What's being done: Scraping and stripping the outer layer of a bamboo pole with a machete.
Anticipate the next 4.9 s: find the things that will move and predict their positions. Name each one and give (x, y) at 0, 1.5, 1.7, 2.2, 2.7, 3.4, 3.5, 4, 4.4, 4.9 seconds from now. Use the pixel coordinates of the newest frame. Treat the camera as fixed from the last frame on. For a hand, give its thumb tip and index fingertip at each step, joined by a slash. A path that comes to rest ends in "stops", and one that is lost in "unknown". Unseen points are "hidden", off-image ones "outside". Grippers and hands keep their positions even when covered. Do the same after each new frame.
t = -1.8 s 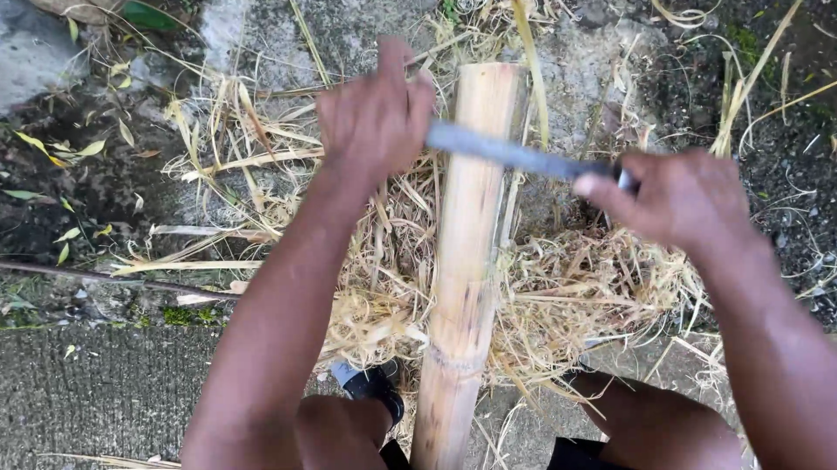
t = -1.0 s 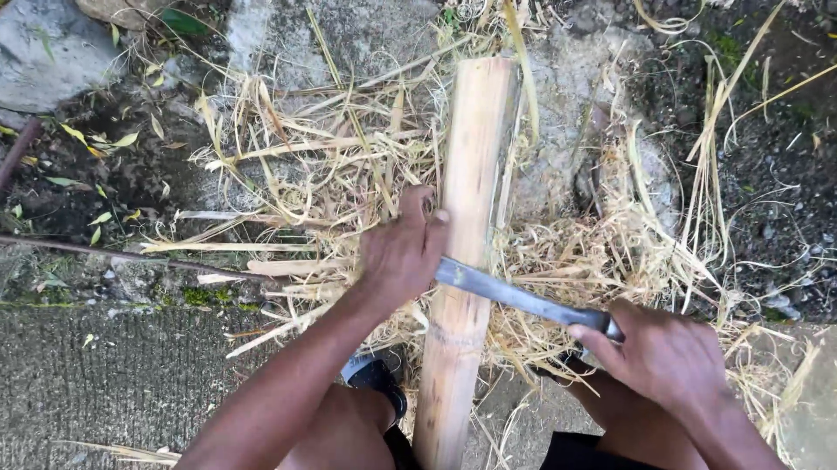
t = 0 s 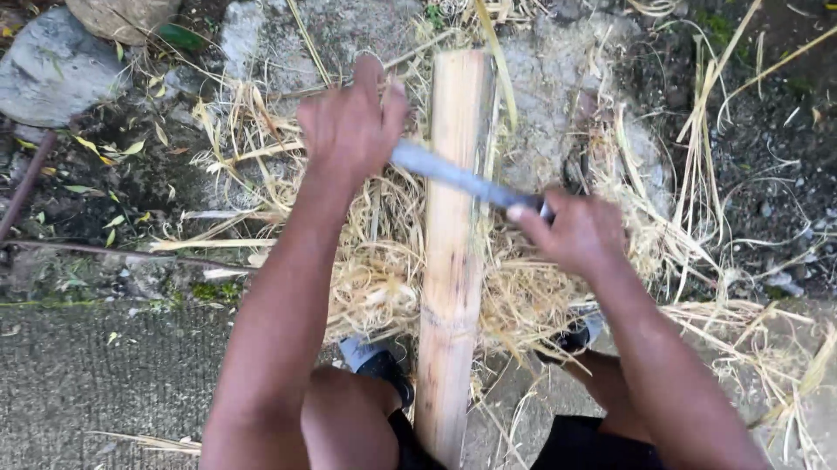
machete with black handle: (468, 183) (479, 119) (468, 219) (481, 356) (486, 317) (496, 293) (499, 283) (509, 257) (505, 259) (505, 323)
left hand: (393, 88)/(373, 90) (411, 40)/(395, 32) (421, 120)/(400, 81) (517, 393)/(506, 373) (538, 324)/(511, 320) (555, 294)/(528, 282) (557, 287)/(523, 280) (567, 249)/(530, 251) (544, 254)/(526, 258) (575, 339)/(561, 292)
right hand: (511, 211)/(553, 230) (520, 159)/(560, 177) (505, 251)/(534, 266) (509, 396)/(525, 402) (513, 367)/(525, 368) (522, 345)/(536, 350) (521, 342)/(532, 344) (531, 315)/(541, 331) (531, 329)/(537, 346) (543, 380)/(560, 385)

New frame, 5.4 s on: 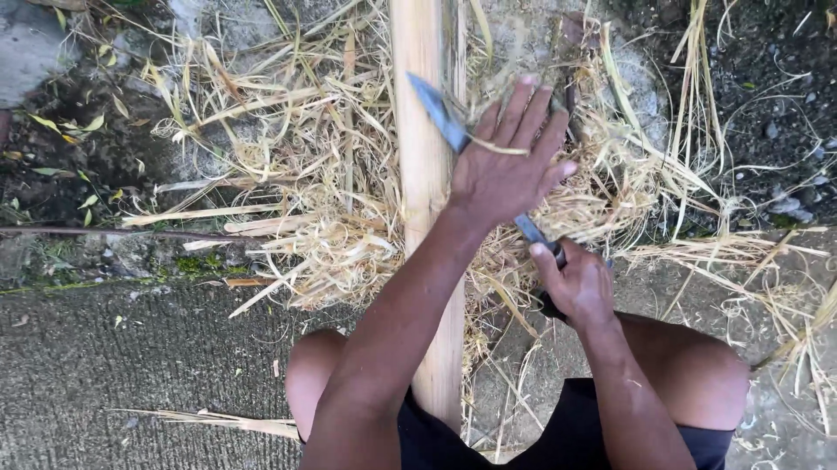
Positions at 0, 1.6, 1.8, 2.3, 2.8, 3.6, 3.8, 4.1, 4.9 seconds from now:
machete with black handle: (490, 180) (443, 210) (439, 165) (430, 50) (436, 195) (440, 196) (439, 219) (439, 200) (438, 206)
left hand: (571, 168)/(559, 111) (394, 142)/(353, 172) (377, 86)/(341, 121) unknown
right hand: (537, 248)/(550, 269) (486, 237)/(514, 245) (487, 195)/(521, 212) (482, 83)/(522, 107) (493, 176)/(514, 186) (497, 144)/(509, 170) (495, 157)/(505, 178) (497, 149)/(502, 169) (505, 151)/(509, 171)

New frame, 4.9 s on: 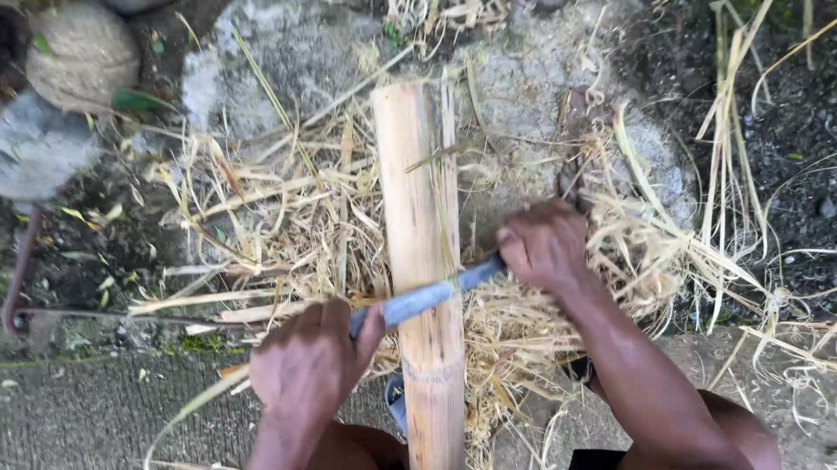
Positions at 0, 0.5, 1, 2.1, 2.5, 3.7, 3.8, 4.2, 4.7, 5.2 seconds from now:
machete with black handle: (434, 294) (429, 298) (428, 243) (431, 228) (428, 87) (440, 282) (437, 254) (418, 127) (420, 134) (419, 148)
left hand: (377, 303)/(335, 337) (372, 313)/(329, 350) (369, 253)/(322, 293) (365, 212)/(317, 250) (349, 72)/(311, 62) (366, 242)/(341, 273) (358, 231)/(335, 266) (327, 106)/(307, 133) (336, 117)/(301, 160) (321, 133)/(303, 158)
right hand: (509, 223)/(517, 239) (500, 234)/(508, 246) (501, 177)/(517, 200) (510, 194)/(534, 224) (523, 62)/(536, 99) (526, 246)/(537, 266) (525, 221)/(534, 238) (518, 100)/(529, 138) (515, 108)/(524, 137) (511, 113)/(530, 141)

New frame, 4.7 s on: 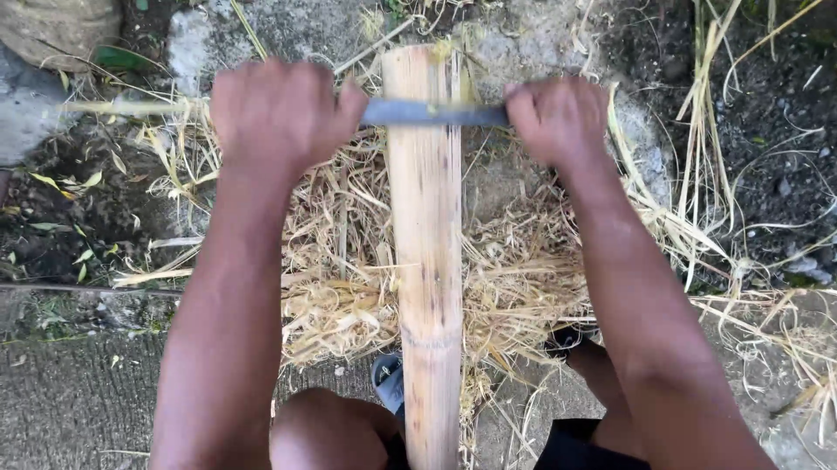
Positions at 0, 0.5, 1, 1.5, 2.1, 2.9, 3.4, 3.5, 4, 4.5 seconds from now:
machete with black handle: (425, 114) (424, 128) (442, 264) (439, 40) (448, 271) (443, 155) (435, 222) (434, 225) (427, 222) (429, 167)
left hand: (345, 92)/(307, 134) (329, 107)/(308, 133) (363, 246)/(343, 274) (343, 15)/(323, 26) (371, 254)/(351, 291) (363, 130)/(339, 175) (362, 216)/(346, 255) (359, 217)/(344, 257) (350, 205)/(334, 254) (350, 136)/(330, 188)
right hand: (515, 92)/(521, 122) (513, 96)/(528, 125) (518, 225)/(536, 250) (541, 22)/(548, 46) (520, 216)/(536, 240) (525, 111)/(530, 144) (498, 173)/(509, 189) (501, 170)/(514, 189) (493, 162)/(507, 185) (502, 103)/(508, 132)

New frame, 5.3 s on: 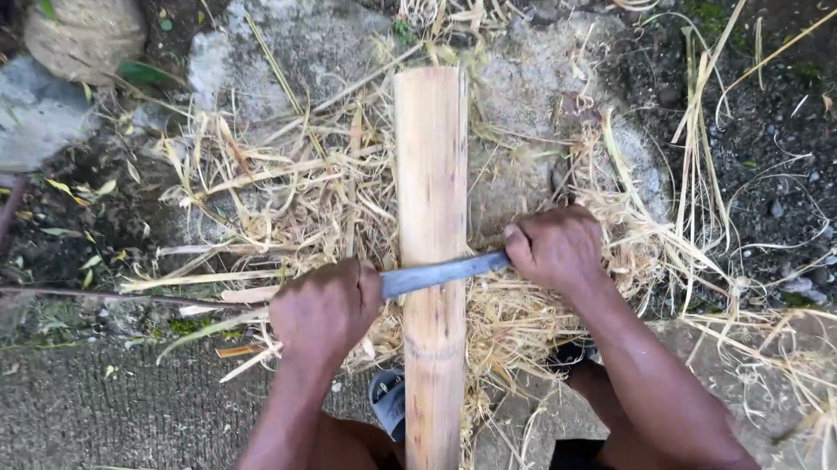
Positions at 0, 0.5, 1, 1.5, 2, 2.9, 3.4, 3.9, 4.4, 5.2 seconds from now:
machete with black handle: (439, 273) (444, 85) (441, 39) (433, 62) (437, 95) (438, 249) (446, 381) (447, 118) (445, 143) (455, 361)
left hand: (359, 256)/(349, 292) (371, 62)/(352, 89) (369, 16)/(341, 33) (386, 71)/(341, 63) (392, 109)/(337, 117) (409, 254)/(352, 256) (416, 390)/(376, 375) unknown
right hand: (515, 219)/(535, 246) (522, 67)/(526, 94) (539, 23)/(542, 40) (502, 72)/(533, 80) (486, 106)/(538, 119) (488, 251)/(525, 261) (493, 372)/(523, 373) (493, 133)/(536, 155) (491, 158)/(531, 173) (497, 370)/(527, 369)

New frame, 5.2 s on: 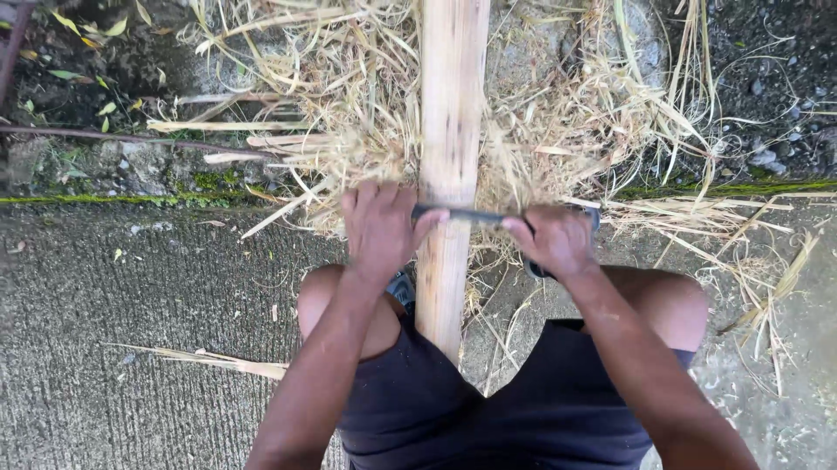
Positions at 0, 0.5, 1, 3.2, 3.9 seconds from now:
machete with black handle: (471, 215) (496, 6) outside outside (486, 169)
left hand: (450, 220)/(413, 205) outside outside outside (461, 174)/(419, 167)
right hand: (508, 228)/(533, 236) (538, 29)/(573, 57) outside outside/(554, 28) (519, 179)/(544, 181)

